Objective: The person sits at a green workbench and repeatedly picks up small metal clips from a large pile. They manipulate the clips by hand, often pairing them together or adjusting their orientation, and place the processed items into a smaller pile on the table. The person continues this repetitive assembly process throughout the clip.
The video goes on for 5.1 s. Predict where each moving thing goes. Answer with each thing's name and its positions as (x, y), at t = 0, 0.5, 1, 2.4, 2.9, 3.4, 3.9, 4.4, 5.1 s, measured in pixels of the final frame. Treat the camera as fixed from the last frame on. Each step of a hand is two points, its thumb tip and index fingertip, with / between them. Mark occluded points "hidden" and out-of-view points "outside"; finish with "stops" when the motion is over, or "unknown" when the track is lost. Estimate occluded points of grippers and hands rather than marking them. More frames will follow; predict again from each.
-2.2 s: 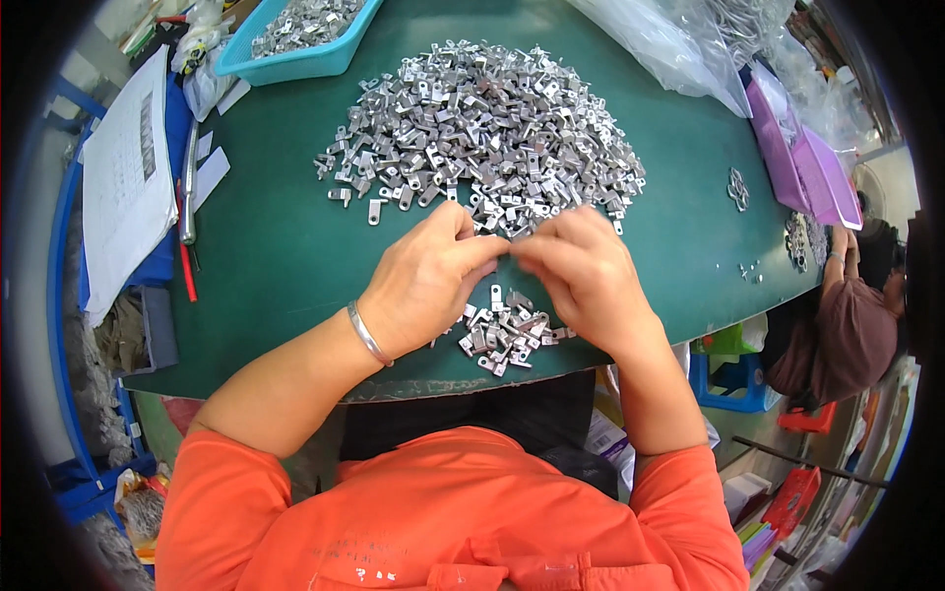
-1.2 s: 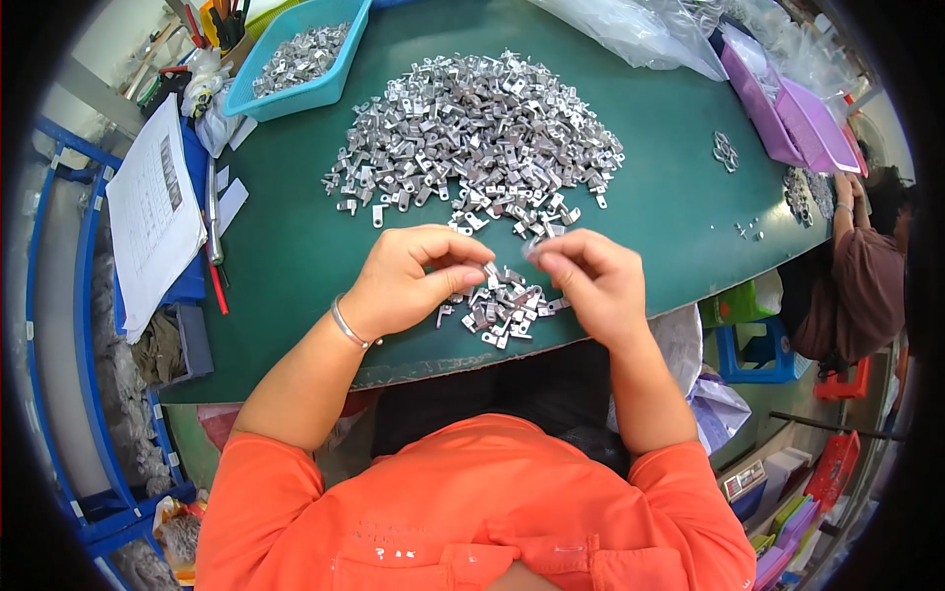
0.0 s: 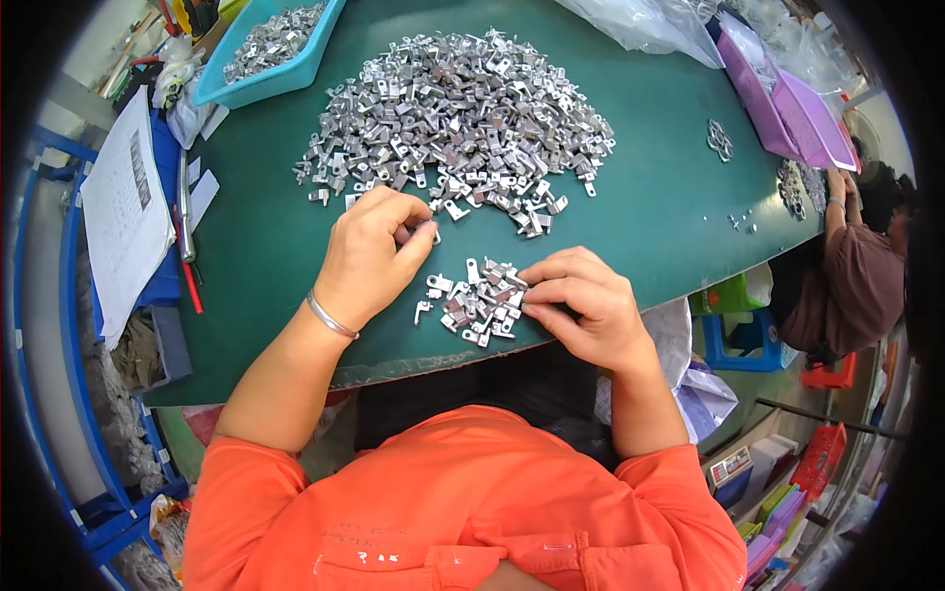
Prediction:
small metal clip: (434, 233) (453, 218) (468, 261) hidden hidden hidden hidden hidden hidden
small metal clip: hidden hidden hidden (513, 206) (513, 213) (510, 222) (516, 276) hidden hidden
small metal clip: hidden hidden hidden hidden (547, 217) (535, 248) hidden hidden hidden
small metal clip: hidden hidden hidden hidden hidden (528, 203) (539, 251) (533, 248) hidden
left hand: (429, 229)/(424, 218) (443, 236)/(443, 210) (452, 276)/(452, 254) (500, 234)/(512, 224) (491, 218)/(502, 205) (494, 225)/(498, 219) (502, 276)/(507, 273) (486, 213)/(497, 201) (475, 214)/(480, 202)
right hand: (539, 294)/(540, 287) (550, 235)/(554, 223) (562, 249)/(564, 240) (557, 207)/(563, 203) (565, 232)/(562, 222) (546, 212)/(546, 206) (555, 252)/(550, 252) (559, 203)/(567, 204) (560, 205)/(558, 196)

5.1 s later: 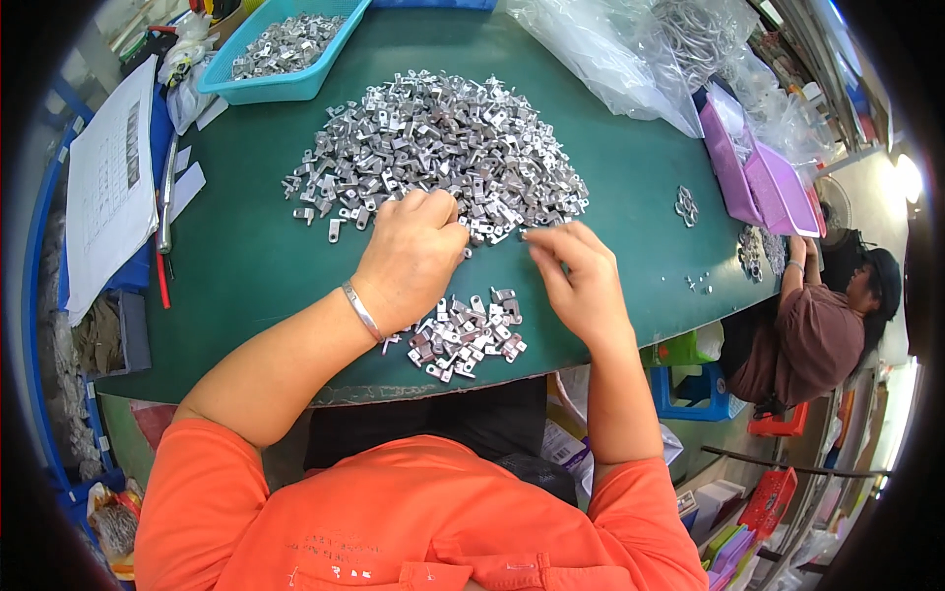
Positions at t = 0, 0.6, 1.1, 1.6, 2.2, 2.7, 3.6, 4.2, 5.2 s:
small metal clip: (524, 233) (545, 278) hidden hidden hidden hidden hidden hidden hidden
small metal clip: hidden hidden hidden (485, 253) (414, 319) hidden hidden hidden hidden
small metal clip: hidden hidden hidden hidden hidden (421, 253) (437, 299) (426, 285) hidden
left hand: (450, 255)/(457, 245) (481, 308)/(483, 297) (474, 264)/(484, 251) (474, 232)/(479, 230) (401, 316)/(404, 305) (412, 239)/(416, 237) (430, 297)/(433, 279) (423, 271)/(424, 280) (410, 292)/(415, 286)
right hand: (531, 256)/(530, 248) (547, 250)/(543, 258) (513, 251)/(512, 241) (505, 254)/(506, 246) (499, 317)/(496, 311) (456, 258)/(451, 248) (513, 393)/(512, 389) (442, 393)/(438, 379) (526, 309)/(529, 300)

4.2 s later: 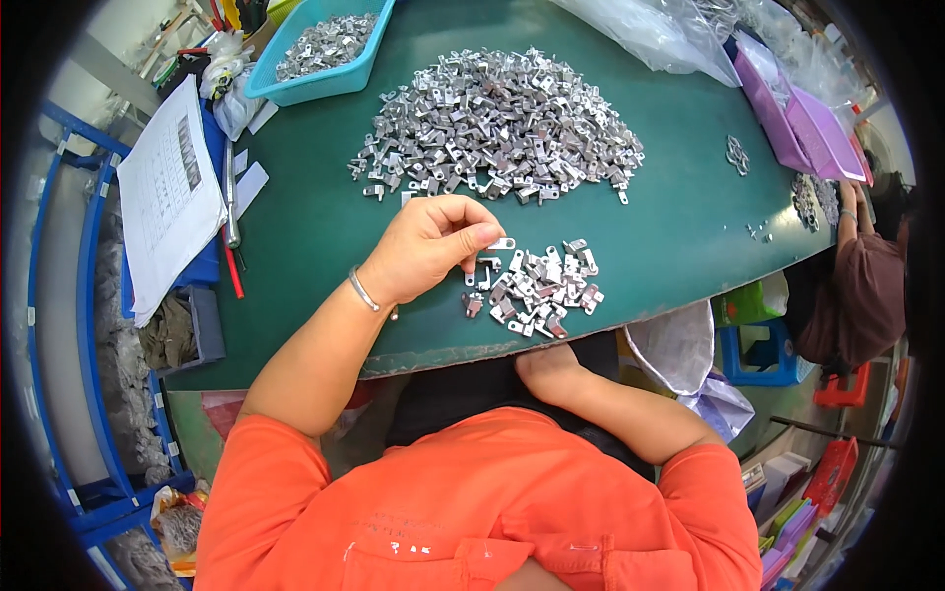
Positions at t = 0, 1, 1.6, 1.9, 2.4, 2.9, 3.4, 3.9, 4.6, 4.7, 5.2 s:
small metal clip: hidden hidden hidden hidden (501, 214) (501, 214) (521, 220) (521, 244) hidden hidden hidden
left hand: (497, 230)/(498, 240) (485, 255)/(489, 248) (494, 208)/(497, 183) (494, 211)/(495, 184) (484, 184)/(481, 165) (368, 92)/(362, 76) (515, 210)/(520, 209) (513, 236)/(518, 238) (530, 255)/(533, 250) (528, 243)/(528, 236) (530, 224)/(536, 195)
right hand: (521, 361)/(516, 348) (599, 261)/(601, 251) (537, 200)/(538, 191) (542, 200)/(548, 191) (578, 177)/(582, 169) (584, 203)/(583, 188) (584, 201)/(571, 186) (585, 209)/(583, 203) (580, 195)/(577, 189) (565, 205)/(565, 198) (563, 202)/(560, 200)

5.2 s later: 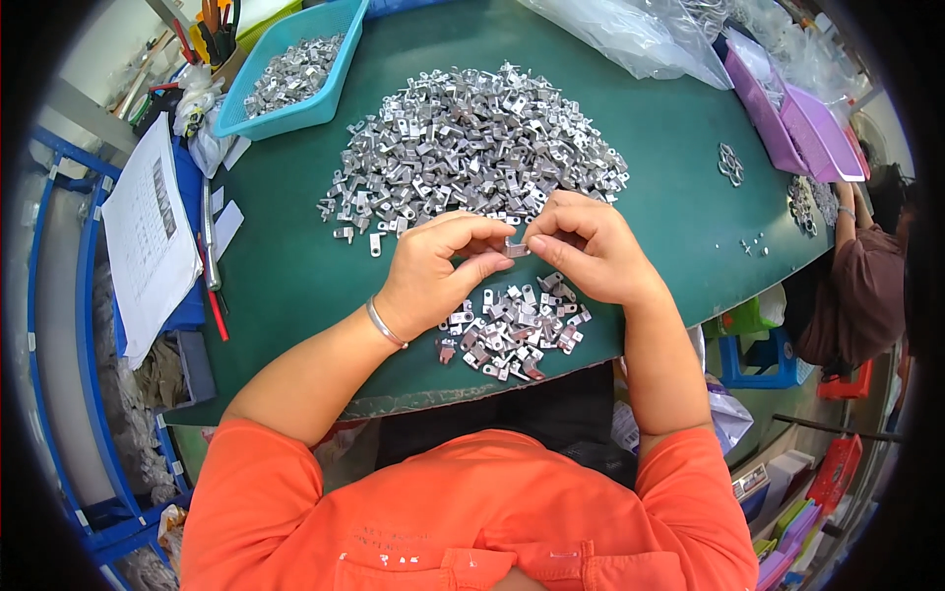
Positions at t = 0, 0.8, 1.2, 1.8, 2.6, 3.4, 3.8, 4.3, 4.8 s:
small metal clip: hidden hidden hidden hidden (520, 166) (491, 208) hidden hidden hidden
left hand: (502, 263)/(508, 232) (499, 254)/(493, 238) (494, 289)/(494, 284) (493, 279)/(493, 272) (460, 208)/(469, 199) (471, 218)/(474, 197) (473, 302)/(474, 296) (459, 210)/(457, 184) (436, 195)/(443, 181)
right hand: (536, 237)/(533, 234) (539, 221)/(537, 223) (553, 224)/(549, 216) (542, 239)/(538, 227) (535, 177)/(523, 164) (508, 197)/(496, 189) (513, 178)/(507, 167) (507, 264)/(504, 256) (495, 193)/(500, 176)

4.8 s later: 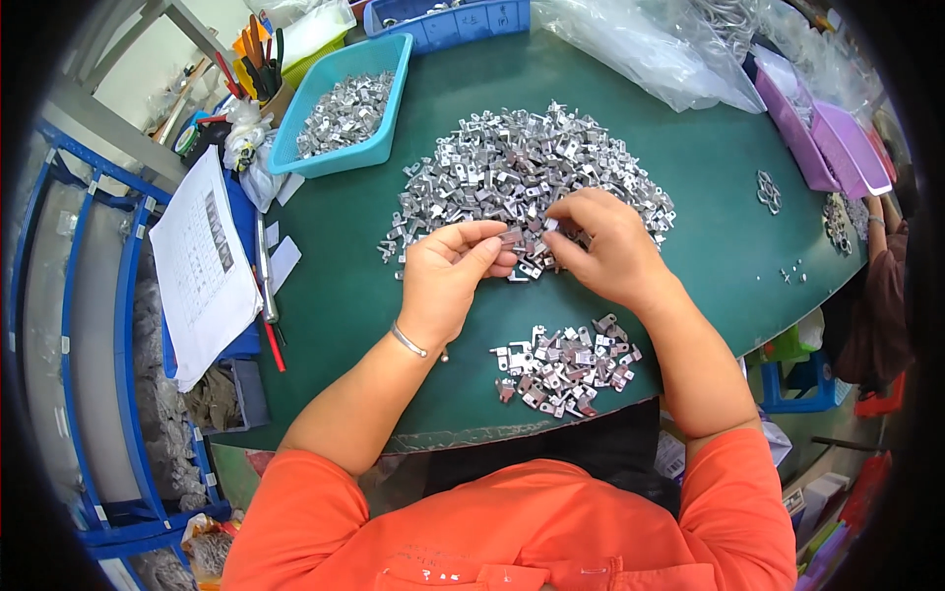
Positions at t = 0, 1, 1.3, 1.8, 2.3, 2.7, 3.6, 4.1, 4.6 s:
small metal clip: hidden hidden (517, 281) (500, 263) (510, 270) hidden hidden hidden hidden
small metal clip: hidden hidden (527, 267) (516, 288) (536, 265) hidden hidden hidden hidden
small metal clip: hidden hidden hidden hidden hidden hidden (539, 276) (541, 248) (530, 263)
left hand: (496, 240)/(502, 225) (508, 327)/(514, 320) (507, 284)/(512, 269) (492, 257)/(496, 248) (495, 270)/(500, 263) (504, 318)/(507, 310) (499, 288)/(504, 274) (498, 279)/(492, 233) (507, 284)/(509, 243)
right hand: (552, 238)/(556, 220) (549, 306)/(547, 296) (532, 255)/(534, 242) (536, 282)/(526, 272) (547, 263)/(541, 232) (554, 303)/(550, 291) (548, 260)/(545, 249) (551, 255)/(539, 224) (534, 279)/(532, 236)

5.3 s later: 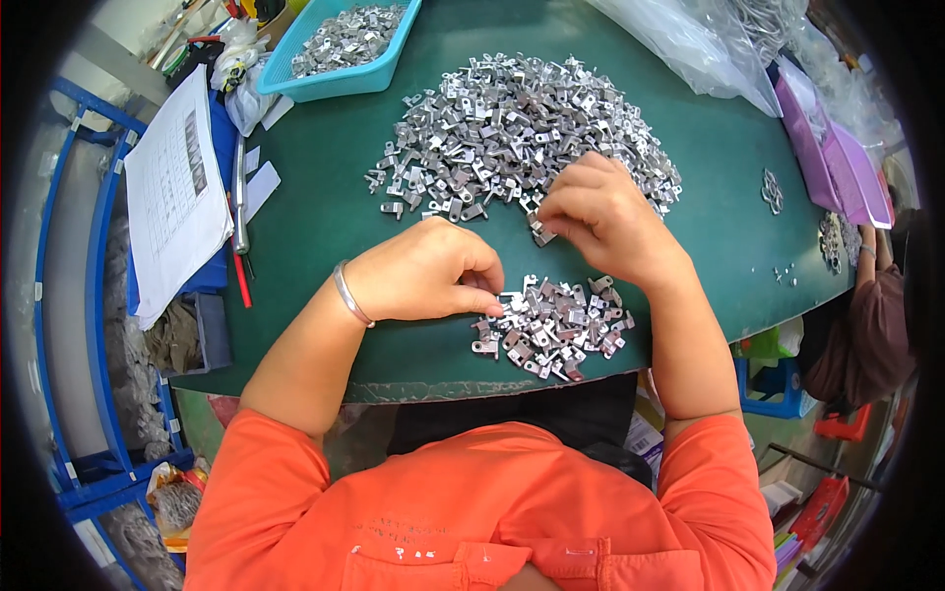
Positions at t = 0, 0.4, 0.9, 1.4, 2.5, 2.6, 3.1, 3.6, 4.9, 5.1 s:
small metal clip: hidden (472, 211) (491, 236) (520, 228) hidden hidden hidden hidden hidden hidden
small metal clip: hidden hidden hidden hidden (567, 210) (558, 228) hidden hidden hidden hidden
small metal clip: hidden hidden hidden hidden (464, 207) (462, 209) (496, 225) hidden hidden hidden
small metal clip: hidden hidden hidden hidden hidden hidden hidden (534, 211) (556, 230) (520, 268)
left hand: (488, 308)/(490, 291) (470, 227)/(471, 204) (487, 240)/(496, 215) (515, 240)/(510, 189) (458, 219)/(453, 200) (457, 221)/(452, 206) (484, 236)/(484, 221) (493, 294)/(495, 289) (501, 320)/(507, 274) (504, 313)/(515, 264)
right hand: (553, 228)/(548, 224) (541, 264)/(542, 250) (550, 217)/(543, 209) (558, 219)/(554, 200) (580, 198)/(567, 195) (567, 229)/(560, 226) (572, 232)/(570, 213) (551, 231)/(551, 219) (562, 238)/(556, 235) (538, 275)/(535, 275)

